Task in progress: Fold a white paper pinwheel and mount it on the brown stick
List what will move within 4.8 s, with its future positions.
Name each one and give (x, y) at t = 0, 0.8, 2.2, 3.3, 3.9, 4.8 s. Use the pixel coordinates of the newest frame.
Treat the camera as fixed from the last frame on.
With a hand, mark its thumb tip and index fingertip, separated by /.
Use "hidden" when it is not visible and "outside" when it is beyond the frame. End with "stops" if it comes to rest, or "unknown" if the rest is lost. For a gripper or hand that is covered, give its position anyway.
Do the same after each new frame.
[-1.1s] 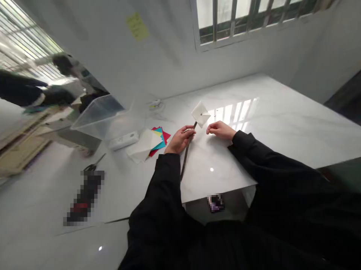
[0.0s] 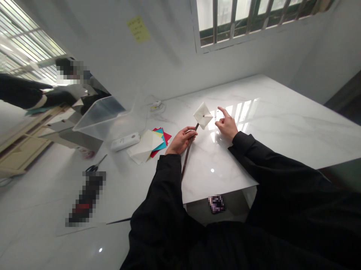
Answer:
white paper sheet: (203, 116) (202, 115) (183, 115) (182, 122) (183, 124) (191, 127)
brown stick: (187, 154) (187, 154) (209, 146) (211, 150) (207, 159) (196, 171)
small pin: (204, 116) (203, 115) (184, 115) (182, 122) (184, 123) (193, 127)
left hand: (196, 132)/(195, 130) (196, 132)/(194, 129) (190, 125)/(188, 125) (181, 122)/(179, 119) (180, 121)/(182, 120) (192, 127)/(191, 124)
right hand: (219, 123)/(218, 108) (216, 126)/(213, 119) (203, 144)/(204, 149) (207, 151)/(207, 154) (199, 123)/(201, 128) (193, 128)/(194, 129)

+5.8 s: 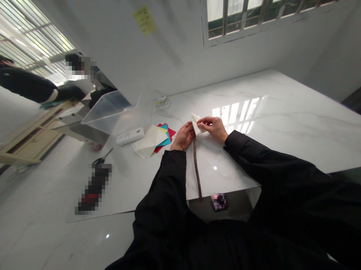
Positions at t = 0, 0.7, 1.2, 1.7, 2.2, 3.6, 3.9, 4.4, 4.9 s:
white paper sheet: (196, 124) (196, 124) (196, 124) (196, 123) (201, 121) (197, 118) (195, 118) (187, 114) (187, 116)
small pin: (198, 124) (198, 124) (197, 124) (198, 123) (202, 120) (201, 120) (202, 119) (228, 111) (226, 110)
left hand: (198, 123)/(196, 120) (197, 122)/(196, 121) (198, 121)/(196, 121) (197, 121)/(197, 121) (198, 117)/(201, 121) (199, 121)/(198, 119) (194, 118)/(192, 119) (191, 120)/(185, 115) (181, 117)/(182, 117)
right hand: (198, 124)/(197, 123) (197, 124)/(197, 124) (197, 124)/(197, 124) (198, 123)/(198, 123) (202, 120)/(203, 120) (201, 122)/(202, 121) (201, 120)/(203, 121) (230, 111)/(228, 110) (226, 110)/(225, 111)

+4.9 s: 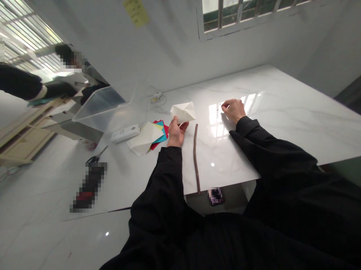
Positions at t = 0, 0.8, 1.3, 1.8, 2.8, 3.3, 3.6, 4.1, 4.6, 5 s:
white paper sheet: (183, 113) (200, 118) (195, 117) (193, 118) (197, 114) (200, 111) (198, 111) (190, 119) (140, 105) (149, 134)
left hand: (177, 113)/(178, 114) (193, 117)/(189, 112) (188, 119)/(185, 119) (187, 118)/(184, 111) (188, 117)/(185, 110) (191, 119)/(186, 108) (185, 117)/(182, 107) (186, 116)/(189, 115) (145, 118)/(145, 101) (166, 138)/(158, 129)
right hand: (223, 107)/(222, 108) (204, 117)/(202, 100) (206, 115)/(200, 116) (206, 119)/(202, 118) (207, 108)/(206, 105) (209, 103)/(209, 102) (208, 103)/(208, 101) (202, 116)/(203, 109) (199, 118)/(199, 114) (199, 119)/(199, 117)

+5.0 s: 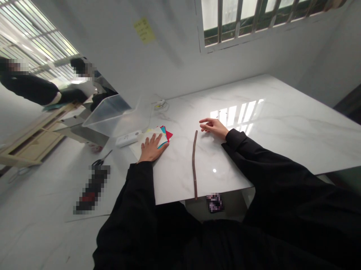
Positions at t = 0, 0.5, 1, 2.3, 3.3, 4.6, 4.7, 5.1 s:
white paper sheet: (151, 140) (151, 139) (152, 138) (153, 138) hidden (196, 131) (197, 128) (199, 123)
left hand: (167, 143)/(160, 135) (166, 142)/(156, 134) (164, 139)/(155, 134) (165, 140)/(154, 138) (146, 135)/(145, 134) (183, 122)/(182, 124) (176, 120)/(183, 121) (187, 123)/(188, 118)
right hand: (199, 126)/(198, 123) (199, 126)/(199, 125) (199, 124)/(200, 126) (204, 118)/(205, 122) (205, 113)/(204, 120) (200, 127)/(200, 124) (201, 124)/(203, 121) (204, 119)/(211, 121)

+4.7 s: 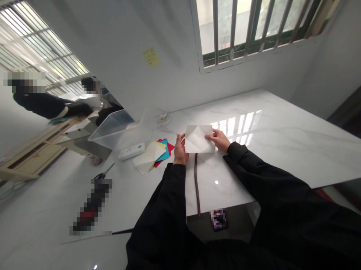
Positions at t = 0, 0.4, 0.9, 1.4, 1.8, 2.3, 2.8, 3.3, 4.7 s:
white paper sheet: (200, 140) (201, 135) (198, 140) (200, 142) (201, 141) (204, 137) (208, 132) (205, 131) (193, 131)
left hand: (180, 133)/(187, 134) (190, 136)/(191, 130) (197, 139)/(192, 134) (200, 141)/(196, 134) (201, 141)/(197, 135) (198, 137)/(193, 131) (205, 144)/(201, 140) (205, 142)/(199, 134) (197, 137)/(194, 135)
right hand: (204, 137)/(205, 133) (206, 132)/(213, 133) (206, 129)/(208, 136) (201, 140)/(201, 141) (201, 141)/(202, 142) (203, 136)/(204, 137) (207, 132)/(207, 132) (203, 135)/(205, 136) (201, 139)/(204, 143)

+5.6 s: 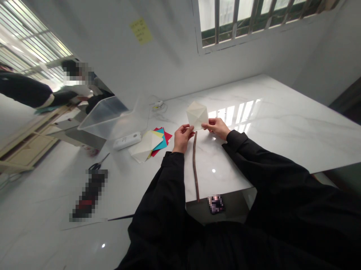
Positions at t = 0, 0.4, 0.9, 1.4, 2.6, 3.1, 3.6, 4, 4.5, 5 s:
white paper sheet: (197, 116) (195, 122) (196, 128) (198, 131) (199, 133) (197, 128) (195, 126) (196, 127) (197, 128) (198, 130)
left hand: (195, 126)/(191, 126) (200, 130)/(197, 128) (194, 127)/(188, 120) (192, 124)/(192, 124) (202, 132)/(194, 119) (196, 130)/(185, 119) (194, 125)/(192, 122) (196, 128)/(193, 124) (197, 129)/(193, 125) (190, 123)/(192, 126)
right hand: (200, 125)/(204, 127) (198, 129)/(199, 130) (197, 132)/(198, 132) (197, 133)/(197, 132) unknown

